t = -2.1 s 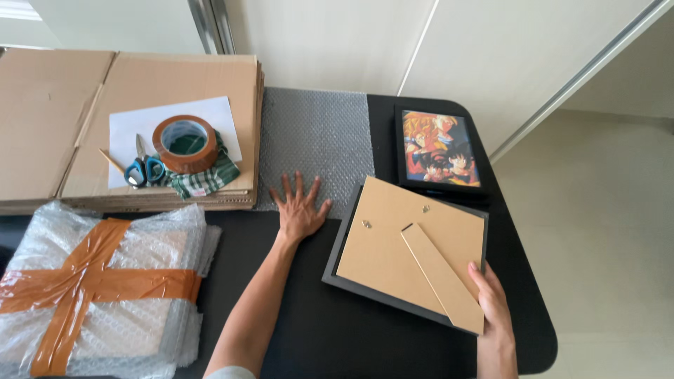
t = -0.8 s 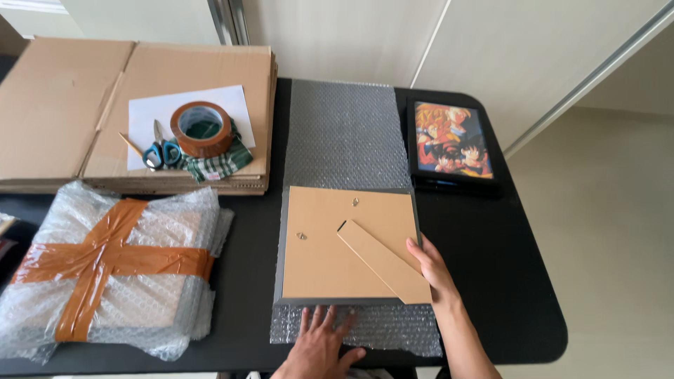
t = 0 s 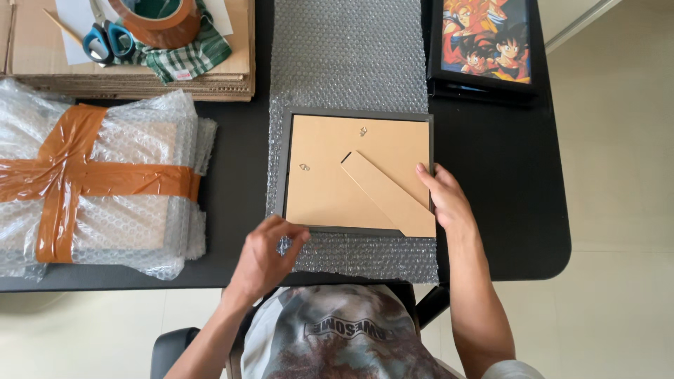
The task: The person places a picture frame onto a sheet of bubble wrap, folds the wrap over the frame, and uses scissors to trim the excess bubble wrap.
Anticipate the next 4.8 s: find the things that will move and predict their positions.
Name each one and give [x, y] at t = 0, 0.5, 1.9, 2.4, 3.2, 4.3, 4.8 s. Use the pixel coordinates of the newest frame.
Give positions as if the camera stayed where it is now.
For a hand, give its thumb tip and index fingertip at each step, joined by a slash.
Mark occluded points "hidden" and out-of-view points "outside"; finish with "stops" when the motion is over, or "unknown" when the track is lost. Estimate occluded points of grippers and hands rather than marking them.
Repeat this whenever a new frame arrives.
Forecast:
left hand: [313, 244]/[314, 238] [274, 184]/[276, 175] [307, 260]/[301, 256] [309, 255]/[280, 217] [288, 226]/[275, 207] [306, 257]/[270, 203] [299, 261]/[274, 208]
right hand: [414, 164]/[414, 162] [417, 166]/[421, 156] [410, 167]/[419, 160] [450, 163]/[453, 155] [413, 191]/[421, 172] [416, 182]/[431, 173] [420, 179]/[430, 176]

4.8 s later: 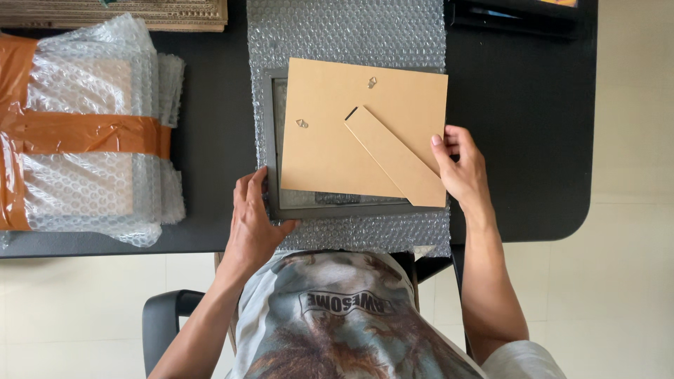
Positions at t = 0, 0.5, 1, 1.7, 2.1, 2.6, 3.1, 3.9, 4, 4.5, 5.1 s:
gray picture frame with tan backing: [358, 139] [354, 139] [366, 141] [372, 142] [366, 150] [357, 144] [345, 142] [352, 148] [353, 147] [349, 151] [343, 153]
left hand: [293, 228]/[262, 170] [288, 228]/[256, 170] [283, 220]/[257, 156] [286, 196]/[243, 154] [309, 189]/[286, 171] [295, 165]/[271, 145] [287, 161]/[270, 138] [288, 158]/[279, 141] [285, 157]/[277, 139] [308, 260]/[288, 184] [307, 246]/[280, 183]
right hand: [432, 136]/[443, 131] [430, 144]/[439, 134] [424, 163]/[436, 138] [407, 205]/[417, 181] [383, 209]/[387, 194] [441, 160]/[452, 155] [402, 150]/[419, 129] [413, 158]/[429, 141] [412, 160]/[429, 142] [338, 59]/[342, 39] [357, 78]/[358, 76]

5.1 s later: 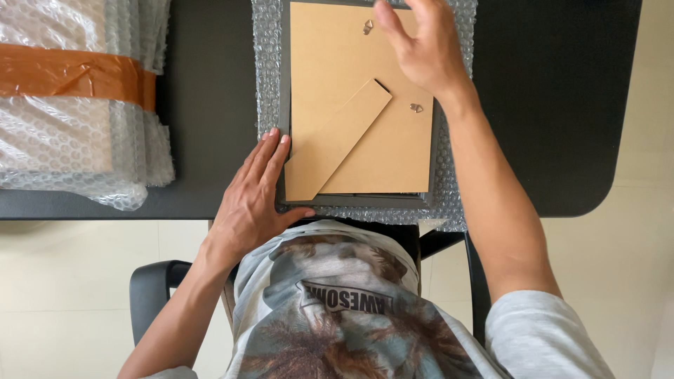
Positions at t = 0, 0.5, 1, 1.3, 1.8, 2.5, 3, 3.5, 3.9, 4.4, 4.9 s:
gray picture frame with tan backing: [358, 102] [364, 101] [365, 97] [365, 96] [368, 92] [370, 81] [368, 81] [371, 72] [369, 66] stops
bubble wrap sheet: [360, 111] [360, 111] [360, 111] [360, 111] [360, 111] [360, 111] [360, 111] [360, 111] [360, 111] [360, 111] [363, 94]
left hand: [313, 212]/[284, 138] [318, 206]/[293, 136] [325, 207]/[296, 137] [327, 203]/[305, 140] [323, 201]/[303, 135] [326, 192]/[309, 126] [326, 190]/[304, 124] [324, 179]/[298, 111] [325, 175]/[299, 106] [334, 224]/[322, 170] [337, 225]/[334, 202]
right hand: [381, 5]/[380, 7] [439, 140]/[443, 133] [440, 130]/[445, 128] [442, 128]/[446, 127] [442, 135]/[446, 127] [439, 135]/[449, 111] [438, 132]/[447, 108] [438, 133]/[449, 102] [438, 122]/[448, 90] [421, 186]/[448, 133] [396, 219]/[392, 216]

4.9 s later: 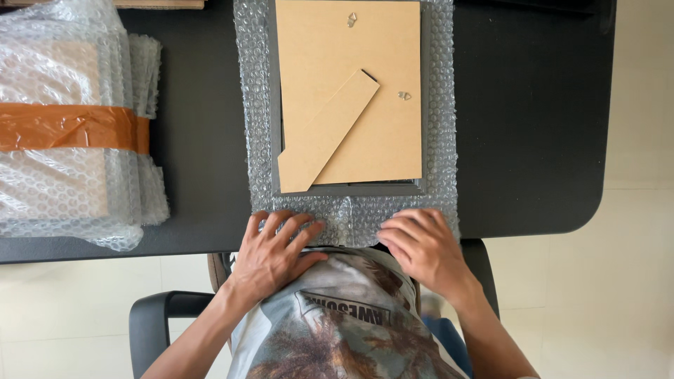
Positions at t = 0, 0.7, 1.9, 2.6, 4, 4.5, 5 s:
bubble wrap sheet: [349, 121] [348, 93] [349, 97] [347, 96] [347, 96] stops
left hand: [326, 252]/[322, 230] [309, 179]/[304, 175] [301, 172]/[298, 159] [317, 196]/[272, 122] [307, 180]/[285, 174] [334, 176]/[319, 171] [330, 165]/[314, 162]
right hand: [386, 243]/[381, 239] [387, 162]/[389, 158] [383, 162]/[397, 150] [419, 126]/[430, 117] [404, 178]/[411, 164] [394, 180]/[402, 170] [371, 170]/[382, 163]

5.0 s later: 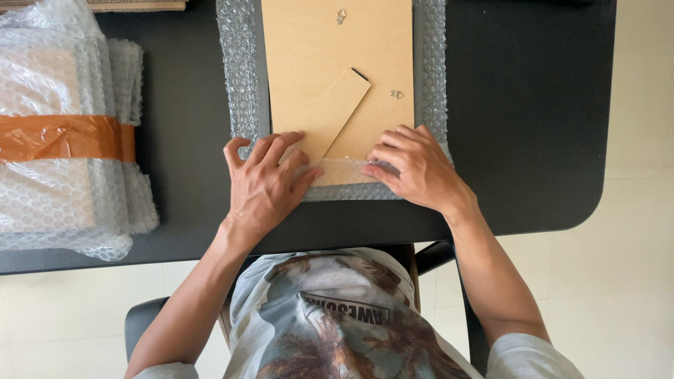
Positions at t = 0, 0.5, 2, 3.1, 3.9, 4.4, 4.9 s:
gray picture frame with tan backing: [340, 93] [340, 93] [340, 93] [340, 93] [343, 96] [343, 99] [354, 92]
bubble wrap sheet: [337, 99] [336, 100] [335, 102] [338, 104] [339, 90] [340, 74] [345, 31]
left hand: [319, 168]/[302, 166] [318, 162]/[308, 157] [331, 203]/[332, 172] [341, 204]/[334, 158] [381, 25]/outside [374, 19]/outside outside
right hand: [360, 173]/[372, 165] [359, 165]/[371, 162] [363, 166]/[362, 166] [357, 196]/[356, 158] [352, 198]/[359, 158] [358, 206]/[359, 156] [382, 211]/[360, 168]

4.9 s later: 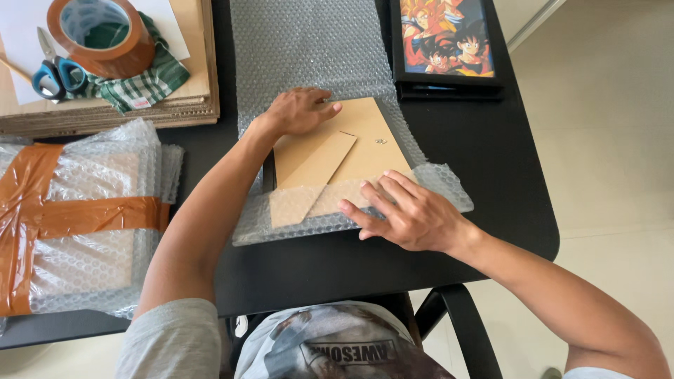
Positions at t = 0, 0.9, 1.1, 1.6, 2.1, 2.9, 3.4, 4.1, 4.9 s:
gray picture frame with tan backing: [337, 163] [337, 225] [328, 231] [334, 175] [345, 170] [347, 152] [336, 160] [329, 190] [328, 198]
bubble wrap sheet: [326, 124] [322, 149] [315, 145] [322, 140] [332, 137] [338, 134] [331, 138] [323, 145] [321, 153]
left hand: [339, 106]/[327, 98] [186, 365]/[295, 259] outside/[300, 275] [260, 175]/[255, 146] [254, 153]/[245, 154] [254, 135]/[249, 148] [262, 98]/[260, 117] [271, 130]/[250, 144] [270, 145]/[235, 139]
right hand: [360, 235]/[341, 203] [399, 245]/[373, 248] [406, 260]/[367, 231] [377, 168]/[411, 147] [500, 177]/[431, 122] [429, 133]/[454, 85] [391, 103]/[399, 99] [374, 132]/[386, 134] [372, 132]/[386, 146]

